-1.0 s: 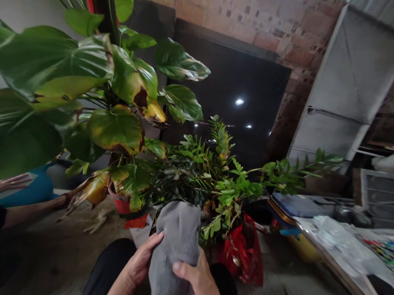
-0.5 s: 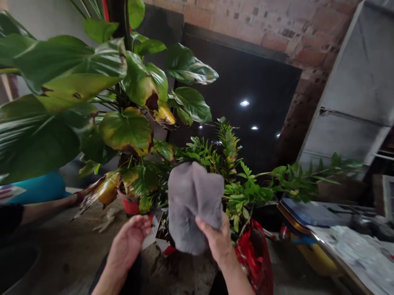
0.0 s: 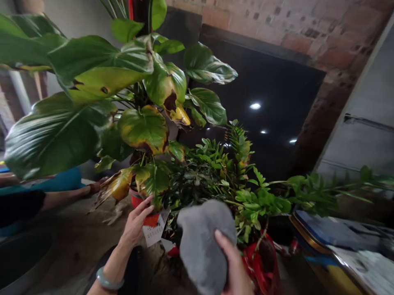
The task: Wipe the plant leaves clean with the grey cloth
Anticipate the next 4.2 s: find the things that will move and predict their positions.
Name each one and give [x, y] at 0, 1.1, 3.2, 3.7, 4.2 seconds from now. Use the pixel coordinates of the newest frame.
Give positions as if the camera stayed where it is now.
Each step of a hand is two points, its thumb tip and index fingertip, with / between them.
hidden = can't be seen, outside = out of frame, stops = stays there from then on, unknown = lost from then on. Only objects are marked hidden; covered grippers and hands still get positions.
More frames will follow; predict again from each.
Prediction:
grey cloth: [207, 244] [184, 227] hidden [217, 201] [222, 197]
left hand: [154, 203]/[154, 196] [133, 202]/[149, 197] [178, 212]/[179, 208] [180, 215]/[176, 217] [183, 216]/[179, 216]
right hand: [220, 231]/[217, 227] [194, 215]/[194, 211] unknown

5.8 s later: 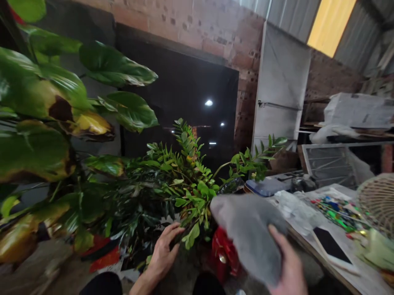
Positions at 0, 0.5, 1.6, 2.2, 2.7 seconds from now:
grey cloth: [252, 233] [221, 254] [201, 254] [175, 256] [160, 254]
right hand: [257, 227]/[251, 225] [236, 245]/[235, 245] [214, 233]/[210, 231] [179, 244]/[180, 245] [170, 235]/[176, 229]

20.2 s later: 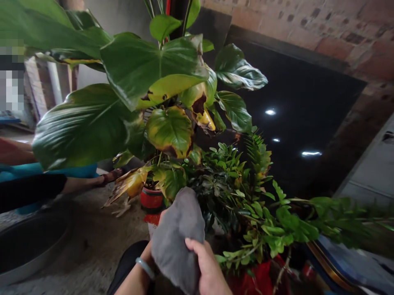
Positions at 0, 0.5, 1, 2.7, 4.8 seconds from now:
grey cloth: [179, 238] [179, 222] [198, 215] [288, 275] [290, 261]
right hand: [188, 236]/[190, 234] [186, 218]/[187, 217] [203, 224]/[204, 221] [309, 280]/[297, 274] [310, 262]/[295, 251]

